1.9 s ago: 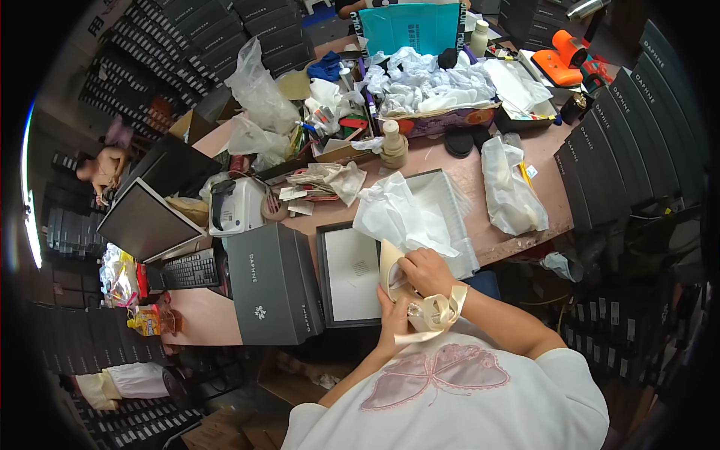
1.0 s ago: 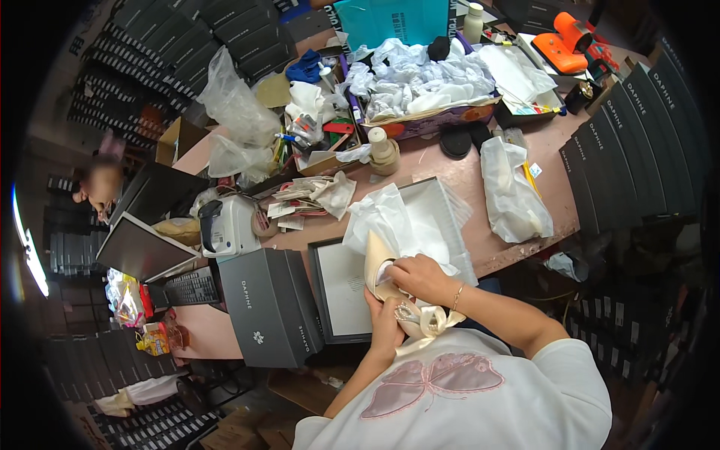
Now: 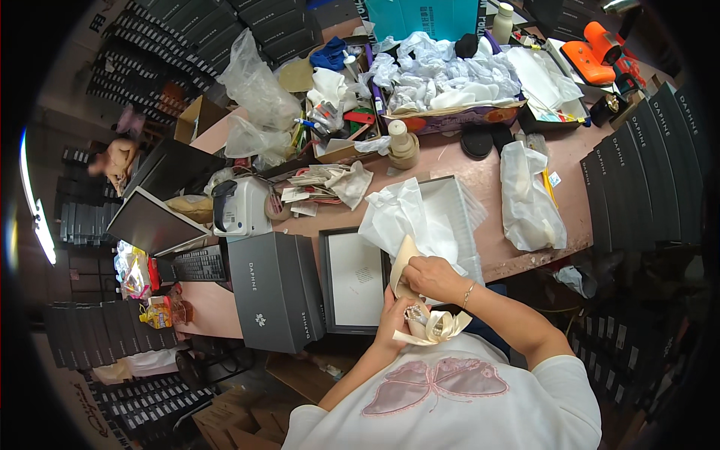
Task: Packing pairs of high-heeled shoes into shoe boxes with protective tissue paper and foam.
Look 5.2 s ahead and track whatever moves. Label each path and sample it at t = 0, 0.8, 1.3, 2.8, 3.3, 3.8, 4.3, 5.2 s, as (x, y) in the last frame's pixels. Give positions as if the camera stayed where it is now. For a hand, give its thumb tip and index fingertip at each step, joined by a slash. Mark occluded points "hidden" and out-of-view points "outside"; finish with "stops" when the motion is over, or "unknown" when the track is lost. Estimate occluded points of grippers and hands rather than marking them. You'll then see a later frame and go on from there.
cream satin high-heeled shoe with bow: (413, 295) (417, 289) (411, 280) (410, 291) (405, 309) (396, 313) (395, 309) (417, 268)
white translucent shoe bag: (404, 218) (404, 218) (404, 218) (402, 216) (405, 227) (405, 227) (405, 227) (441, 250)
left hand: (412, 299)/(403, 277) (418, 291)/(404, 271) (422, 292)/(399, 267) (397, 293)/(400, 279) (375, 273)/(391, 268) (366, 285)/(391, 278) (366, 276)/(390, 270) (406, 256)/(414, 254)
right hand: (412, 282)/(411, 276) (407, 272)/(412, 269) (404, 270)/(411, 268) (440, 253)/(446, 245) (383, 317)/(383, 303) (374, 333)/(383, 314) (407, 308)/(401, 295) (425, 208)/(425, 202)

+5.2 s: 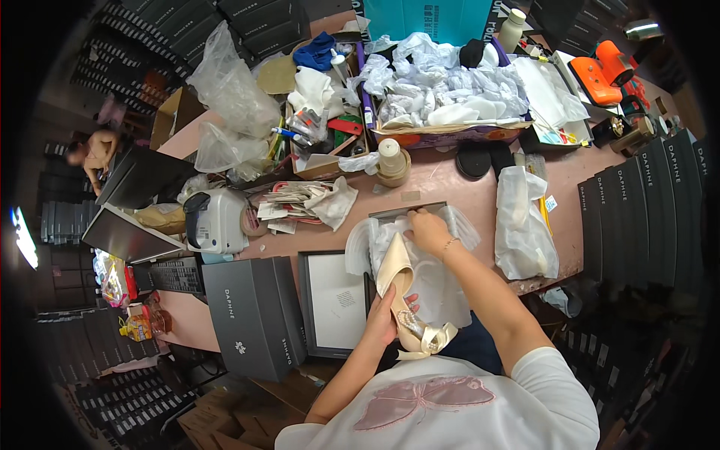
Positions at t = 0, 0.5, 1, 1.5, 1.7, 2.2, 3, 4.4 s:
cream satin high-heeled shoe with bow: (403, 296) (386, 349) (381, 369) (379, 362) (370, 362) (366, 352) (372, 335) (430, 308)
white translucent shoe bag: (428, 276) (398, 260) (398, 260) (405, 270) (391, 287) (404, 299) (368, 412) (368, 412)
white translucent shoe bag: (523, 225) (523, 225) (523, 225) (523, 225) (523, 225) (523, 225) (523, 225) (491, 241)
white toe insert: hidden (389, 309) (394, 330) (384, 321) (374, 315) (364, 308) (372, 296) hidden
left hand: (391, 285)/(399, 281) (368, 303)/(401, 295) (369, 326)/(399, 324) (384, 328)/(400, 324) (367, 319)/(391, 319) (351, 323)/(381, 320) (360, 307)/(384, 297) (456, 324)/(429, 278)
right hand: (412, 230)/(412, 224) (407, 322)/(401, 317) (386, 357)/(381, 350) (431, 274)/(424, 264) (423, 298)/(420, 290) (412, 256)/(418, 224) (393, 303)/(394, 278) (491, 267)/(494, 248)

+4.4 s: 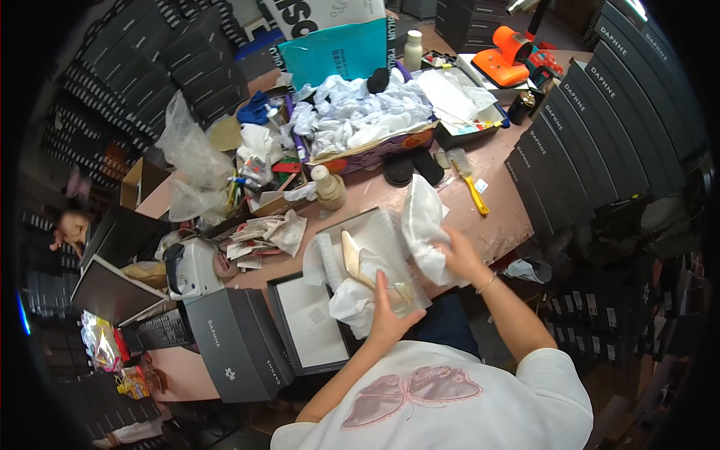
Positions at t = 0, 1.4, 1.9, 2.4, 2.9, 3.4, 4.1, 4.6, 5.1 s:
cream satin high-heeled shoe with bow: (366, 273) (351, 277) stops
cream satin high-heeled shoe with bow: (429, 234) (361, 288) (356, 365) (363, 342) (353, 332) (363, 331) (360, 336) (363, 346) (346, 335)
white translucent shoe bag: (426, 227) (294, 298) (279, 302) stops
white toe insert: hidden hidden hidden hidden (338, 317) (354, 320) hidden hidden hidden
left hand: (414, 304)/(378, 271) (310, 311)/(306, 294) (351, 316)/(387, 320) (330, 323)/(355, 311) (318, 318)/(344, 304) (329, 322)/(353, 308) (312, 317)/(330, 304) (322, 306)/(332, 296) (310, 318)/(343, 305)
right hand: (434, 250)/(432, 234) (402, 282)/(401, 259) (382, 334)/(365, 309) (347, 329)/(347, 324) (372, 307)/(372, 299) (375, 325)/(372, 322) (320, 343)/(331, 327) (323, 345)/(320, 313) (371, 306)/(368, 306)

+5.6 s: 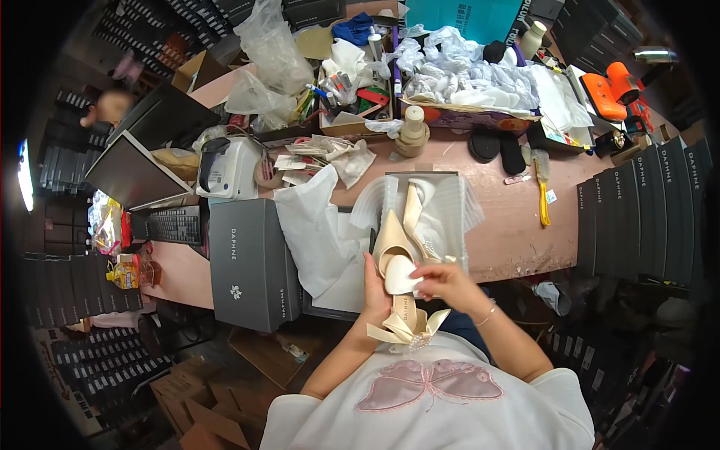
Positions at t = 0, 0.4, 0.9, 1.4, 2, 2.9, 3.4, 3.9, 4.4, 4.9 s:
cream satin high-heeled shoe with bow: (416, 229) (416, 229) (416, 229) (416, 229) (416, 229) (416, 229) (416, 229) (429, 240) (420, 237) (442, 216)
cream satin high-heeled shoe with bow: (399, 283) (410, 291) (394, 291) (395, 295) (397, 292) (403, 295) (412, 303) (494, 244) (483, 244) (507, 236)
small white foam roll: hidden hidden hidden (418, 282) (395, 277) (404, 283) (408, 275) (498, 223) (487, 224) hidden
left hand: (361, 253)/(400, 248) (405, 284)/(408, 266) (392, 275)/(402, 268) (392, 265)/(407, 265) (386, 275)/(404, 273) (389, 275)/(404, 267) (394, 277)/(426, 280) (422, 248)/(423, 234) (412, 248)/(417, 245) (430, 244)/(433, 228)
right hand: (421, 277)/(416, 272) (412, 265)/(415, 256) (433, 203)/(434, 192) (424, 287)/(427, 275) (426, 210)/(423, 194) (407, 294)/(407, 277) (417, 276)/(428, 252) (493, 223)/(512, 195) (481, 259)/(479, 238) (500, 253)/(491, 248)

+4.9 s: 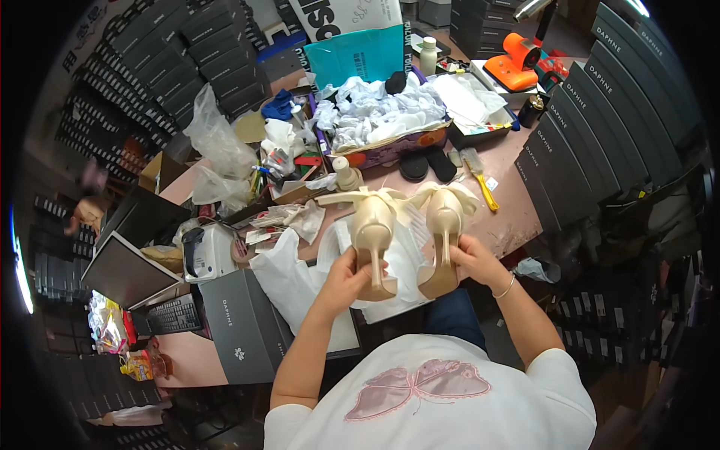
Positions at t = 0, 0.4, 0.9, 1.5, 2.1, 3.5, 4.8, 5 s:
cream satin high-heeled shoe with bow: (372, 234) (355, 292) (350, 310) (351, 296) (399, 306) (389, 290) (393, 275) (411, 278)
cream satin high-heeled shoe with bow: (443, 231) (398, 276) (394, 294) (388, 277) (451, 223) (459, 227) stops
white translucent shoe bag: (288, 277) (288, 277) (288, 277) (288, 277) (288, 277) (288, 277) (335, 268) (321, 273)
left hand: (376, 261)/(377, 248) (369, 314)/(369, 300) (363, 331)/(363, 315) (364, 312)/(362, 304) (378, 295)/(399, 294) (291, 277)/(278, 263) (311, 279)/(307, 272) (362, 285)/(356, 276)
right hand: (444, 247)/(436, 248) (406, 302)/(401, 298) (399, 319)/(392, 312) (398, 293)/(383, 293) (445, 222)/(443, 224) (431, 277)/(409, 282) (442, 246)/(410, 258) (450, 252)/(418, 263)

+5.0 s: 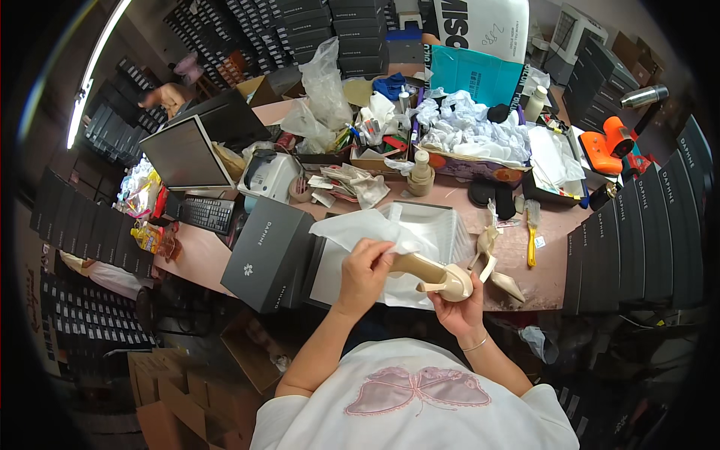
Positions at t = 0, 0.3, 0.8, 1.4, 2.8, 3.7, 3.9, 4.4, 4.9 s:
cream satin high-heeled shoe with bow: (433, 276) (426, 252) (399, 269) (489, 280) (411, 232) stops
cream satin high-heeled shoe with bow: (495, 265) (495, 265) (495, 265) (495, 265) (424, 278) (419, 284) (430, 266) (435, 264) (509, 257)
white translucent shoe bag: (405, 288) (405, 288) (405, 288) (405, 288) (376, 265) (353, 250) (383, 237) (437, 244) (509, 249)
white translucent shoe bag: (362, 231) (417, 246) (407, 252) (484, 291) (414, 234) stops
left hand: (391, 255)/(391, 245) (444, 298)/(456, 289) (372, 269)/(378, 255) (378, 284)/(394, 259) (417, 298)/(421, 286) (362, 245)/(369, 230) (350, 233)/(354, 221) (459, 303)/(476, 285) (409, 325)/(409, 322)
right hand: (476, 271)/(445, 267) (446, 270)/(431, 256) (389, 285)/(387, 265) (502, 284)/(493, 274) (449, 275)/(462, 237) (457, 277)/(435, 261) (465, 257)/(439, 255) (466, 278)/(458, 263) (486, 278)/(487, 271)

